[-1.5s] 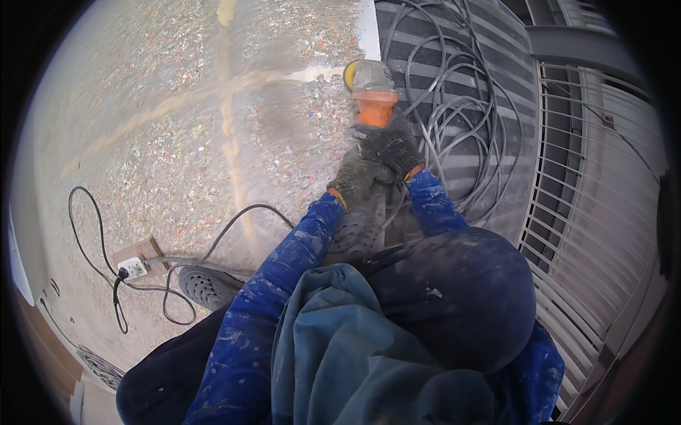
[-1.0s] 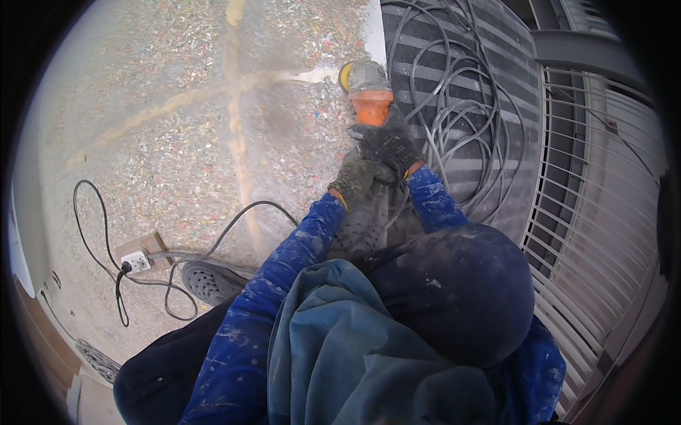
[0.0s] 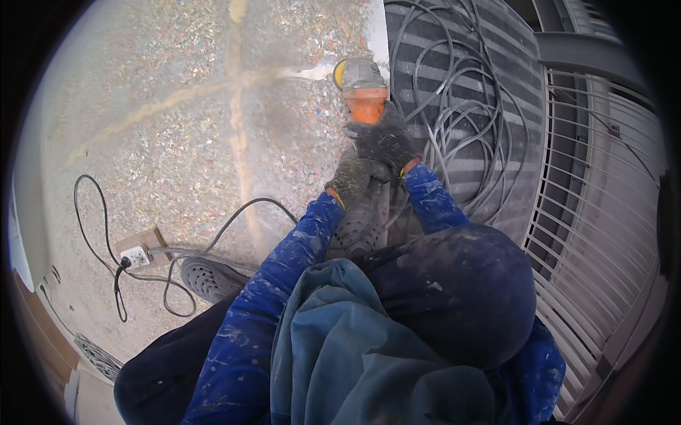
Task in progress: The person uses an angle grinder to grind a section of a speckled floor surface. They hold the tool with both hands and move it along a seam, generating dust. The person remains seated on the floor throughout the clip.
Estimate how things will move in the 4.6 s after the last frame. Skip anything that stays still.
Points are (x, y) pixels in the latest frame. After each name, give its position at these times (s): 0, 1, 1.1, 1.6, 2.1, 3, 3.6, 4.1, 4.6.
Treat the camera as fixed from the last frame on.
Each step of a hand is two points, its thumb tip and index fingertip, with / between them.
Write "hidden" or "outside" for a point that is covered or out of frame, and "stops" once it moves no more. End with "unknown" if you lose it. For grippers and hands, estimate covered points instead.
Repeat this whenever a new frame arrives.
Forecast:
orange angle grinder: (366, 107) (347, 103) (354, 103) (379, 113) (366, 102) (352, 105) (352, 101) (350, 102) (336, 102)
left hand: (383, 171)/(383, 160) (366, 167)/(366, 153) (370, 169)/(371, 157) (380, 173)/(377, 162) (369, 160)/(367, 157) (359, 163)/(360, 157) (358, 158)/(356, 151) (356, 158)/(357, 156) (355, 163)/(350, 157)
right hand: (356, 145)/(354, 127) (341, 131)/(337, 113) (343, 136)/(333, 123) (358, 129)/(363, 127) (352, 128)/(342, 117) (333, 136)/(330, 118) (331, 136)/(329, 115) (334, 135)/(328, 118) (328, 143)/(322, 122)

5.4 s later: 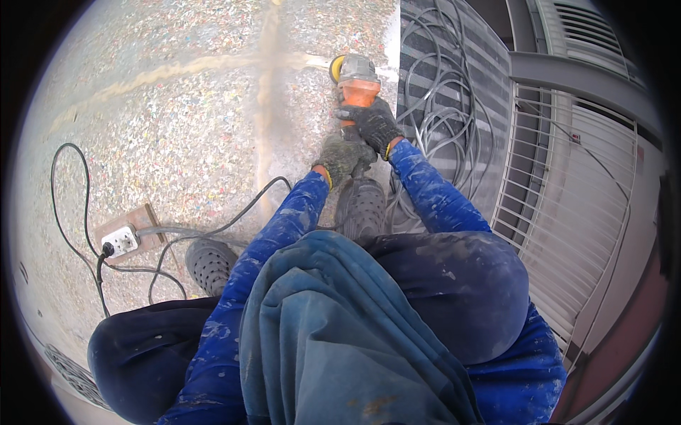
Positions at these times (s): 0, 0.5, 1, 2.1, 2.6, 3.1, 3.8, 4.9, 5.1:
orange angle grinder: (358, 98) (347, 94) (365, 101) (373, 103) (359, 100) (346, 95) (375, 104) (360, 99) (353, 99)
left hand: (371, 149)/(367, 144) (358, 146)/(359, 148) (365, 155)/(375, 155) (383, 156)/(378, 156) (359, 154)/(367, 153) (353, 147)/(357, 150) (378, 154)/(379, 151) (364, 161)/(369, 153) (368, 157)/(362, 146)
right hand: (339, 131)/(335, 112) (333, 128)/(326, 111) (348, 131)/(343, 113) (357, 128)/(352, 115) (343, 133)/(338, 116) (332, 129)/(325, 111) (358, 131)/(356, 113) (348, 137)/(341, 118) (340, 133)/(334, 115)

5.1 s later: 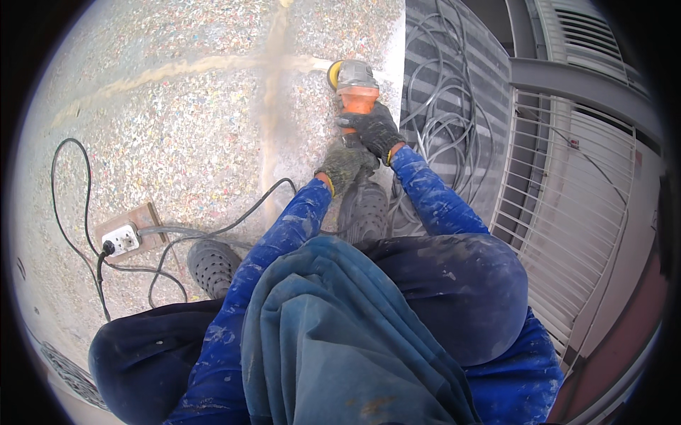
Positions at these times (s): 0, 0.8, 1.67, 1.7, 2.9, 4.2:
left hand: (372, 161)/(366, 150) (365, 154)/(366, 150) (369, 155)/(366, 153) (368, 155)/(367, 153) (370, 166)/(366, 164) (367, 153)/(362, 149)
right hand: (343, 137)/(338, 118) (336, 129)/(330, 113) (342, 131)/(334, 116) (342, 130)/(334, 116) (355, 116)/(359, 115) (338, 109)/(347, 104)

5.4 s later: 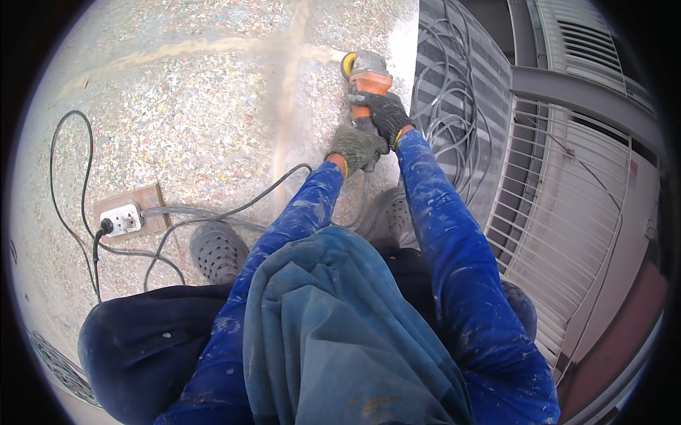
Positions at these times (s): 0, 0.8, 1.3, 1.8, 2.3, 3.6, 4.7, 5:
orange angle grinder: (369, 90) (365, 90) (354, 86) (353, 85) (350, 88) (335, 78) (357, 85) (369, 89)
left hand: (380, 145)/(373, 147) (380, 144)/(375, 144) (369, 139)/(369, 143) (369, 138)/(367, 141) (360, 149)/(358, 148) (354, 126)/(358, 133) (371, 138)/(369, 142) (381, 146)/(377, 148)
right hand: (352, 99)/(361, 98) (349, 99)/(362, 101) (336, 98)/(343, 97) (340, 95)/(347, 96) (335, 100)/(347, 98) (319, 99)/(322, 89) (342, 101)/(340, 93) (354, 100)/(351, 93)

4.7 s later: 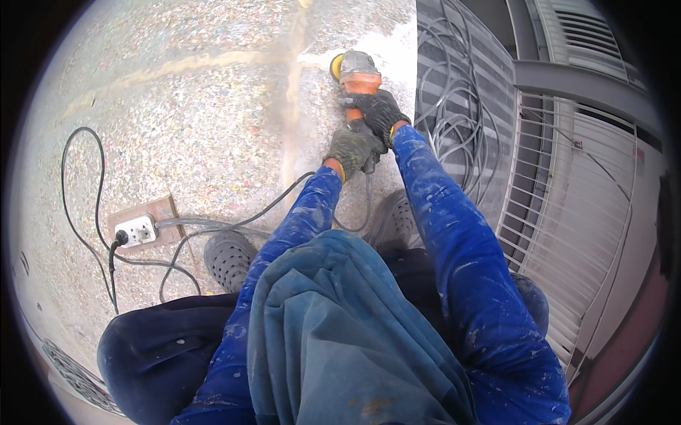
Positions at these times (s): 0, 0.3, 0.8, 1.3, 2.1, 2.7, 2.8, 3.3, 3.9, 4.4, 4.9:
orange angle grinder: (360, 91) (372, 95) (347, 88) (360, 91) (329, 84) (375, 99) (367, 96) (337, 84) (350, 89) (335, 88) (333, 86)
left hand: (377, 143)/(376, 147) (387, 150)/(384, 152) (365, 137)/(365, 142) (377, 140)/(375, 142) (348, 134)/(357, 142) (387, 147)/(385, 150) (380, 146)/(379, 148) (360, 134)/(362, 138) (372, 143)/(370, 145) (362, 138)/(364, 141) (362, 139)/(358, 141)
right hand: (346, 108)/(344, 100) (358, 106)/(355, 99) (329, 107)/(342, 97) (342, 103)/(347, 100) (311, 109)/(325, 97) (360, 104)/(368, 110) (353, 102)/(362, 106) (318, 103)/(332, 93) (336, 102)/(337, 96) (327, 103)/(326, 92) (322, 104)/(322, 94)

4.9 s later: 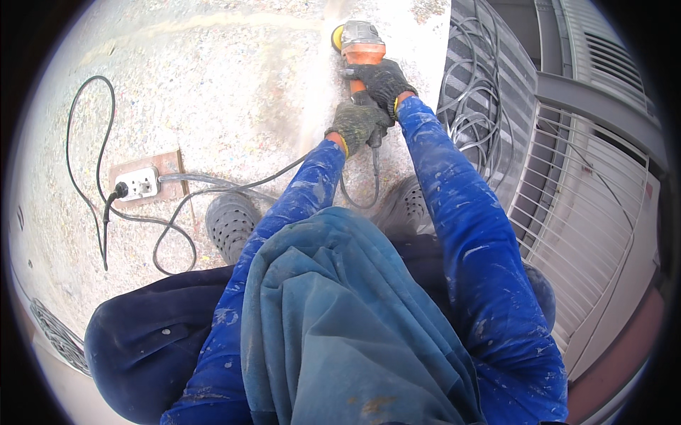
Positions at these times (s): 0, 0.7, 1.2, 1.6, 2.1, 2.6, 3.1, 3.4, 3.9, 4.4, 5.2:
orange angle grinder: (363, 62) (339, 54) (359, 62) (394, 78) (379, 72) (382, 70) (365, 63) (397, 80) (378, 76) stops
left hand: (386, 117)/(381, 118) (367, 113)/(363, 117) (372, 118)/(382, 120) (404, 127)/(405, 131) (394, 124)/(394, 128) (395, 118)/(395, 122) (382, 116)/(382, 121) (411, 132)/(408, 134) (392, 128)/(393, 131) (397, 130)/(396, 134) (392, 127)/(396, 134)
right hand: (348, 78)/(349, 69) (319, 69)/(340, 65) (338, 85)/(351, 71) (377, 97)/(376, 85) (359, 96)/(367, 79) (364, 84)/(367, 75) (350, 77)/(353, 67) (382, 96)/(385, 84) (366, 95)/(368, 84) (370, 94)/(368, 83) (359, 96)/(370, 78)

